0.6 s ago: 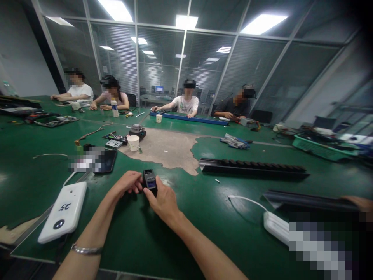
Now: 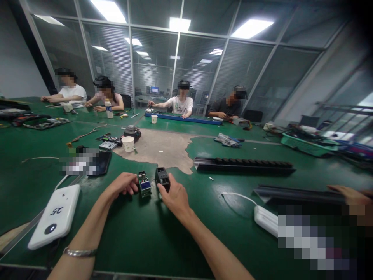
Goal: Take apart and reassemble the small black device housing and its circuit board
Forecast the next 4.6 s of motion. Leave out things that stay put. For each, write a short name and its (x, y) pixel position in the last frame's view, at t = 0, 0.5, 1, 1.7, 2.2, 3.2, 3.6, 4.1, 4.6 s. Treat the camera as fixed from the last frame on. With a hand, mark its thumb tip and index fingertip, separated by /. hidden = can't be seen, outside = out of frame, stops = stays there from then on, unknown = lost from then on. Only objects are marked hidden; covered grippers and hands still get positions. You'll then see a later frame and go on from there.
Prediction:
small black device housing: (163, 179) (161, 180) (152, 174) (142, 181) (144, 181) (162, 180) (162, 180) (150, 175) (143, 183)
right hand: (162, 185)/(169, 175) (161, 188)/(168, 175) (153, 178)/(156, 176) (140, 191)/(150, 183) (141, 191)/(151, 178) (160, 188)/(167, 180) (162, 189)/(168, 177) (150, 181)/(154, 174) (141, 193)/(150, 179)

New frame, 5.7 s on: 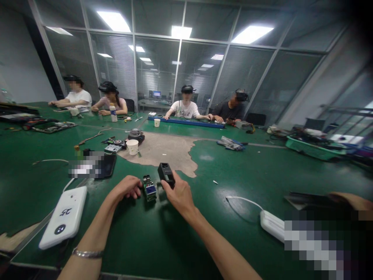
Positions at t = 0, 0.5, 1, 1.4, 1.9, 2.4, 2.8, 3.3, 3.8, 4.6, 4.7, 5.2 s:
small black device housing: (166, 175) (168, 183) (160, 176) (150, 182) (149, 186) (148, 186) (161, 175) (167, 182) (166, 182) (148, 182) (148, 184) (148, 185)
right hand: (165, 181)/(170, 174) (167, 193)/(177, 177) (161, 182)/(163, 178) (148, 188)/(155, 181) (147, 196)/(156, 184) (148, 195)/(156, 180) (161, 182)/(168, 171) (166, 193)/(175, 176) (167, 192)/(171, 178) (148, 191)/(154, 175) (148, 194)/(155, 177) (148, 194)/(155, 179)

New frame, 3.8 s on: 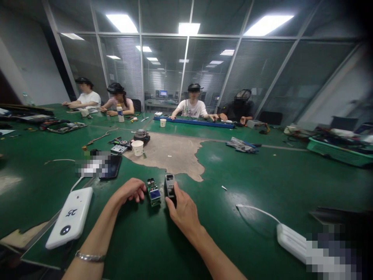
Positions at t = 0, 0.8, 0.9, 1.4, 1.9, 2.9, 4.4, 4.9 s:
small black device housing: (170, 187) (151, 186) (151, 188) (151, 189) (154, 184) (169, 184) (153, 191) (167, 177)
right hand: (171, 198)/(176, 183) (151, 196)/(158, 179) (151, 199)/(158, 181) (151, 199)/(159, 183) (154, 193)/(161, 180) (169, 192)/(174, 180) (151, 203)/(160, 187) (167, 186)/(170, 177)

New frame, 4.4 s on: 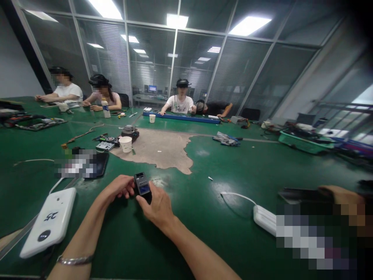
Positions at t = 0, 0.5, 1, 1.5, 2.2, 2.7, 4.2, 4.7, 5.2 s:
small black device housing: (143, 186) (156, 171) (157, 181) (158, 181) (149, 176) (140, 186) (160, 183) (160, 182) (143, 181)
right hand: (141, 198)/(149, 182) (156, 180)/(159, 172) (159, 188)/(166, 184) (160, 187)/(165, 183) (152, 184)/(154, 174) (140, 195)/(144, 183) (161, 191)/(167, 180) (161, 191)/(167, 177) (142, 192)/(148, 176)

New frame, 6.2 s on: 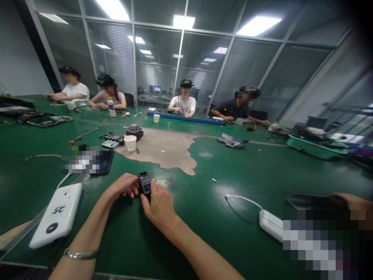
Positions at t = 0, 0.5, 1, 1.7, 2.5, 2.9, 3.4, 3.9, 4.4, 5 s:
small black device housing: (145, 184) (158, 173) (163, 181) (164, 179) (146, 179) (146, 185) (146, 185) (157, 173) (161, 182) (160, 174)
right hand: (145, 196)/(153, 179) (159, 184)/(164, 171) (165, 190)/(171, 176) (166, 189)/(170, 175) (147, 189)/(154, 173) (146, 196)/(153, 178) (146, 196)/(155, 180) (158, 182)/(162, 174) (163, 192)/(169, 183) (162, 180)/(164, 173)

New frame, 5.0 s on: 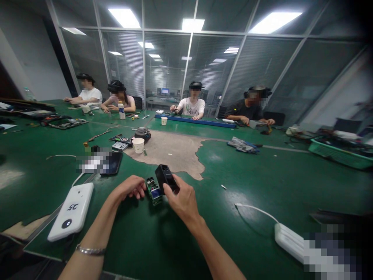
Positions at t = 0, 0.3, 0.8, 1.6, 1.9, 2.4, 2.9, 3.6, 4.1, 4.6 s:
small black device housing: (167, 179) (157, 183) (154, 189) (157, 184) (170, 180) (169, 184) (161, 181) (154, 189) (152, 187) (169, 178)
left hand: (145, 183)/(146, 189) (145, 183)/(146, 190) (146, 181)/(146, 189) (145, 172)/(145, 189) (146, 174)/(146, 189) (147, 176)/(146, 189) (148, 176)/(146, 190) (146, 173)/(146, 189) stops
right hand: (168, 185)/(170, 178) (158, 193)/(164, 179) (153, 199)/(160, 183) (158, 193)/(163, 179) (172, 187)/(176, 181) (170, 191)/(176, 179) (163, 189)/(167, 174) (154, 200)/(159, 183) (152, 199)/(157, 183) (170, 185)/(175, 173)

